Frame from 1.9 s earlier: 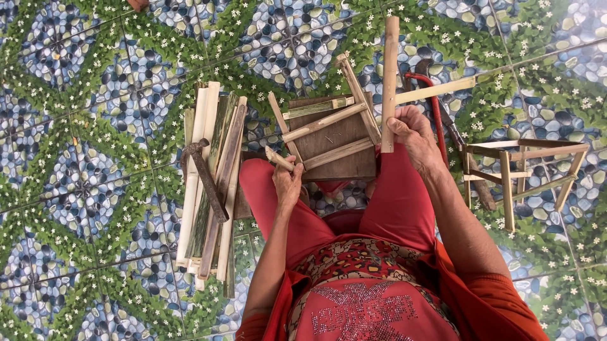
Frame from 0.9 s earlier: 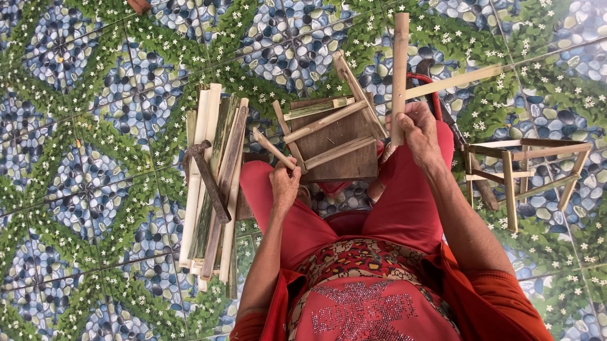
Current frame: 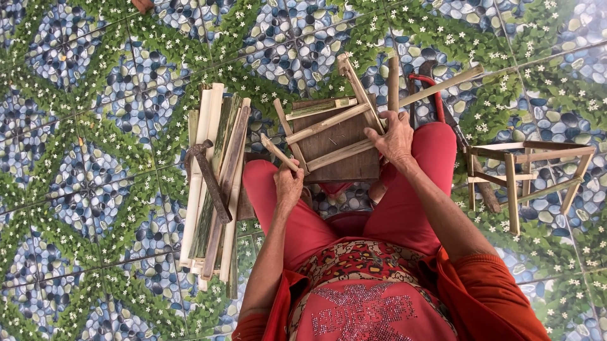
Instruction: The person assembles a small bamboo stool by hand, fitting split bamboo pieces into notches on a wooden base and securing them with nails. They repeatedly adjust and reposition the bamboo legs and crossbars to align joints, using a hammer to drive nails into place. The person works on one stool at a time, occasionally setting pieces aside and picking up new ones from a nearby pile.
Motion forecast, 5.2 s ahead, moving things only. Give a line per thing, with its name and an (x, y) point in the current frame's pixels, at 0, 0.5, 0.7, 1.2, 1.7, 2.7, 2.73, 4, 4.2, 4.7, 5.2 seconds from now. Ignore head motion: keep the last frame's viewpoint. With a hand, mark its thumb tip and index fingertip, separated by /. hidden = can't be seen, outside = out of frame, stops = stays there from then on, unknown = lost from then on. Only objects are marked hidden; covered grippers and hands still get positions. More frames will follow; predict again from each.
T-shaped bamboo leg with crossbar: (394, 100) (402, 90) (404, 89) (433, 62) (459, 55) (456, 70) (456, 70) (452, 68) (446, 77) (450, 85) (412, 116)
partly assembled bamboo stool frame: (340, 154) (342, 153) (342, 153) (360, 151) (371, 155) (358, 148) (358, 148) (350, 146) (348, 143) (350, 141) (353, 152)
left hand: (299, 169)/(297, 164) (303, 172)/(299, 164) (303, 172)/(299, 165) (310, 180)/(301, 163) (288, 175)/(264, 152) (282, 165)/(286, 145) (282, 165)/(286, 146) (261, 148)/(272, 131) (262, 138)/(273, 122) (263, 140)/(272, 124) (262, 144)/(270, 129)
right hand: (367, 132)/(381, 116) (375, 127)/(386, 108) (375, 127)/(388, 108) (409, 103)/(421, 84) (434, 109)/(434, 85) (406, 118)/(403, 105) (405, 118)/(403, 105) (401, 124)/(401, 126) (395, 130)/(398, 123) (402, 104)/(403, 113) (413, 128)/(411, 117)

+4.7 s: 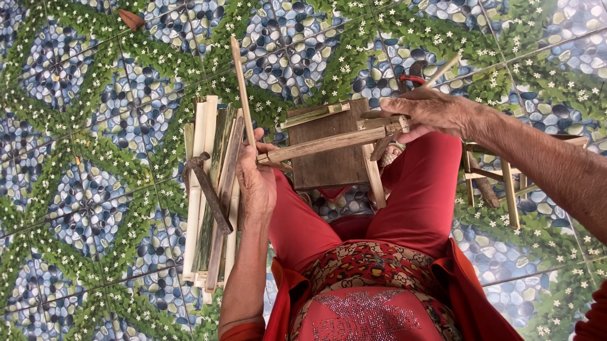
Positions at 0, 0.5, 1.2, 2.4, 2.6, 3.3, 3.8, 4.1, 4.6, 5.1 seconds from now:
T-shaped bamboo leg with crossbar: (430, 83) (397, 115) (395, 107) (392, 39) (389, 47) (393, 55) (391, 59) (393, 60) stops
partly assembled bamboo stool frame: (332, 143) (337, 154) (327, 146) (331, 153) (333, 159) (335, 171) (334, 176) stops
left hand: (252, 147)/(260, 130) (252, 151)/(259, 135) (245, 137)/(254, 128) (249, 141)/(263, 142) (254, 148)/(266, 141) (257, 162)/(267, 154) (257, 167)/(266, 159) (256, 170)/(266, 164) (256, 172)/(269, 173) (258, 175)/(276, 179)
right hand: (385, 104)/(387, 112) (399, 126)/(397, 116) (396, 109)/(391, 111) (382, 74)/(392, 49) (380, 83)/(390, 59) (386, 95)/(393, 69) (382, 100)/(390, 75) (385, 99)/(392, 77) stops

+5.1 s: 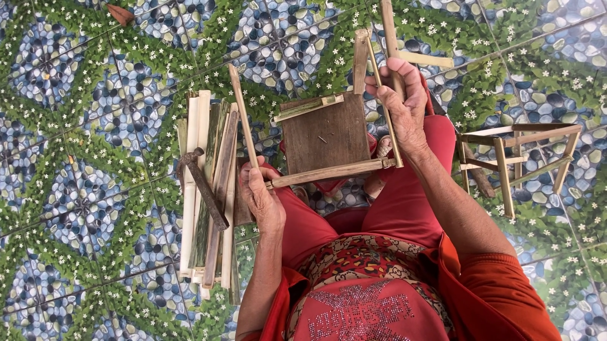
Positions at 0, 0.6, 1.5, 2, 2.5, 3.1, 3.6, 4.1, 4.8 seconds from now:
T-shaped bamboo leg with crossbar: (392, 47) (397, 48) (453, 41) (486, 48) (543, 70) (521, 86) (496, 98) (449, 118) (338, 173)
partly assembled bamboo stool frame: (330, 172) (332, 173) (331, 175) (331, 175) (331, 176) (329, 176) (328, 175) (327, 176) (313, 175)
left hand: (253, 171)/(271, 176) (254, 172)/(271, 177) (254, 174)/(265, 169) (253, 176)/(267, 173) (252, 176)/(262, 166) stops
right hand: (382, 88)/(388, 63) (386, 87)/(390, 65) (431, 94)/(475, 43) (473, 87)/(479, 69) (505, 96)/(559, 48) (500, 113)/(511, 80) (502, 113)/(467, 97) (448, 147)/(428, 132) (337, 184)/(332, 165)

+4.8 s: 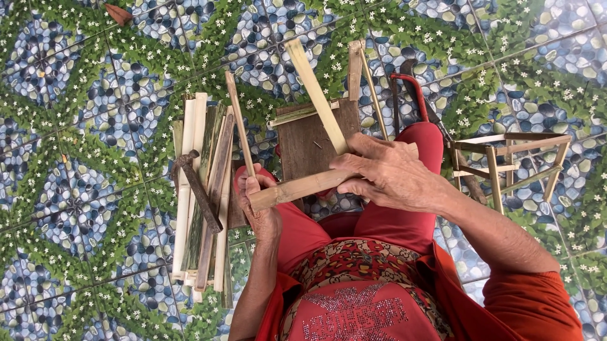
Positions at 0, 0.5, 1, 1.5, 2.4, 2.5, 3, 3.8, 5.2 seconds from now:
T-shaped bamboo leg with crossbar: (340, 175) (339, 175) (340, 172) (337, 165) (334, 163) (334, 162) (336, 154) (328, 159) (323, 158)
right hand: (339, 186)/(334, 167) (335, 189)/(335, 174) (344, 166)/(339, 169) (336, 170)/(333, 160) (335, 166)/(334, 159) (332, 166)/(334, 159) (330, 160)/(335, 151) (322, 166)/(328, 159) (318, 165)/(324, 155)

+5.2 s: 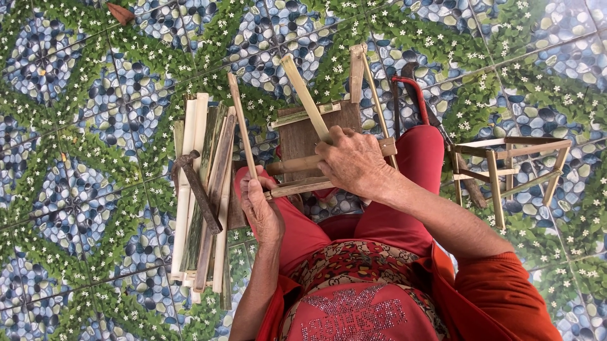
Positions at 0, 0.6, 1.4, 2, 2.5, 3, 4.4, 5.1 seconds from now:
T-shaped bamboo leg with crossbar: (326, 159) (319, 163) (319, 147) (321, 139) (327, 154) (327, 162) (325, 175) (328, 173)
right hand: (320, 166)/(327, 157) (309, 171)/(312, 159) (313, 149)/(314, 141) (338, 134)/(312, 130) (321, 155)/(324, 147) (318, 160)/(325, 158) (309, 173)/(323, 171) (312, 173)/(327, 170)

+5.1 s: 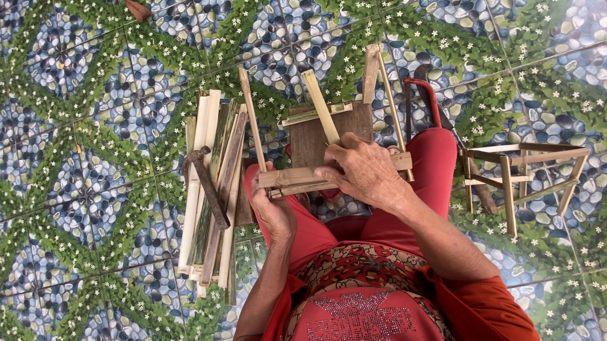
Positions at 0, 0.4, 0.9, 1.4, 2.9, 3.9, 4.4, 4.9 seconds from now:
right hand: (319, 171)/(334, 168) (318, 173)/(334, 170) (318, 174)/(335, 171) (318, 173)/(334, 169) (391, 122)/(380, 122) (391, 125)/(386, 119) (393, 130)/(387, 122) (396, 129)/(389, 120)

